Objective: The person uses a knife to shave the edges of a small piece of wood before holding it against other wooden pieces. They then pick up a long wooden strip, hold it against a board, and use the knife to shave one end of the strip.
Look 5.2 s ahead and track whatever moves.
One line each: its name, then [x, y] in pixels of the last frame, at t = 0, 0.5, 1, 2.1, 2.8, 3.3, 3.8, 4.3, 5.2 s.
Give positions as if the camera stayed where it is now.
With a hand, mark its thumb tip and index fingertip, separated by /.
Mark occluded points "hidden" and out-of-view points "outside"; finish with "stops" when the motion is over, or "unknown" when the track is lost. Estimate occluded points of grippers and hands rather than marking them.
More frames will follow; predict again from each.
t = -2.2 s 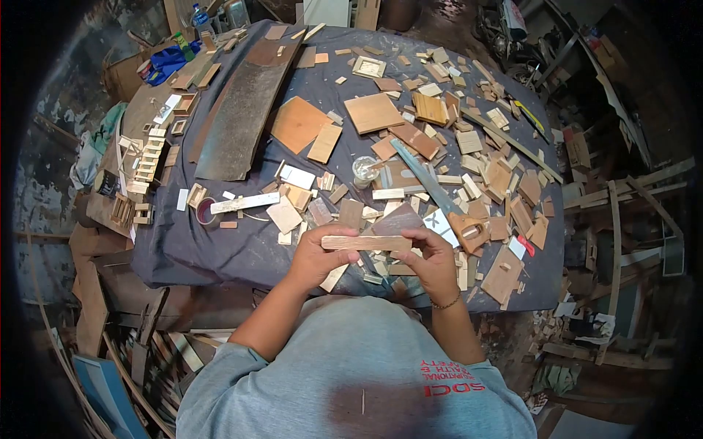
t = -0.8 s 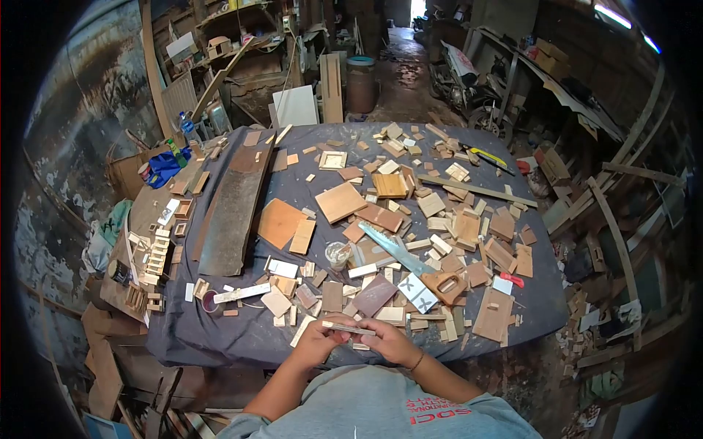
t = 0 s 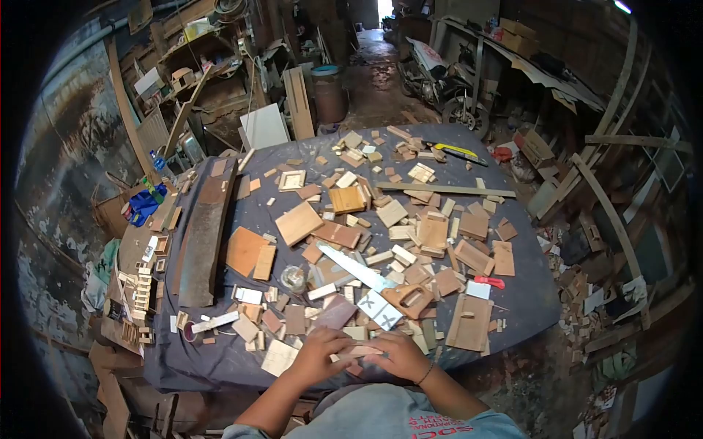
small flat wooden piece: [360, 351] [455, 322] [456, 302] hidden hidden hidden hidden hidden hidden
long wooden strip: [446, 189] [446, 189] [446, 189] [448, 192] [458, 262] [454, 296] [403, 322] [340, 321] [271, 313]
left hand: [352, 362]/[350, 341] [447, 331]/[447, 320] [456, 310]/[451, 299] [435, 263]/[429, 247] [430, 261]/[424, 232] [382, 313]/[371, 308] [312, 351]/[299, 345] [249, 336]/[239, 342] [210, 331]/[194, 327]
right hand: [369, 359]/[370, 345] [459, 329]/[455, 312] [473, 300]/[470, 293] [473, 190]/[476, 182] [495, 259]/[504, 251] [484, 290]/[490, 281] [346, 339]/[362, 330] [277, 339]/[289, 329] [346, 279]/[348, 272]

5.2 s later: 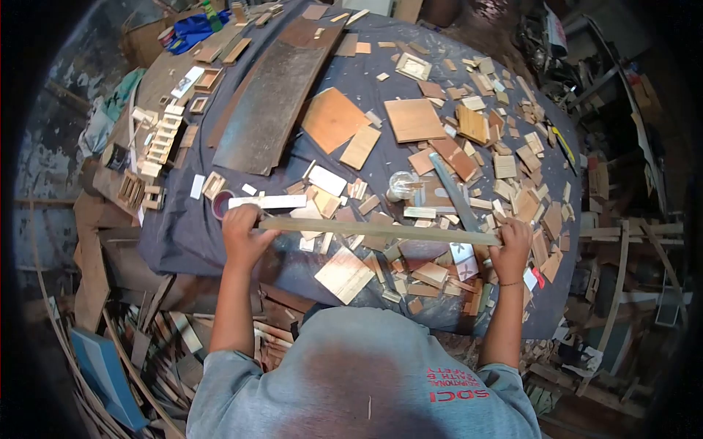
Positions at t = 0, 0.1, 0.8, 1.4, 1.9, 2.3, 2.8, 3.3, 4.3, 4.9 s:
long wooden strip: [379, 229] [370, 234] [370, 220] [311, 249] [328, 248] [340, 275] [342, 278] [340, 277] [359, 280] [359, 273]
left hand: [283, 232]/[258, 222] [284, 233]/[258, 219] [228, 208]/[190, 182] [191, 212]/[205, 207] [212, 212]/[226, 215] [211, 233]/[214, 225] [226, 250]/[233, 245] [248, 234]/[279, 236] [244, 221]/[262, 213] [227, 230]/[238, 208]
right hand: [494, 237]/[503, 234] [481, 248]/[488, 241] [433, 261]/[453, 244] [413, 284]/[428, 263] [432, 287]/[429, 287] [436, 304]/[436, 308] [444, 307]/[445, 312] [394, 316]/[400, 304] [466, 344]/[474, 328] [490, 327]/[498, 321]

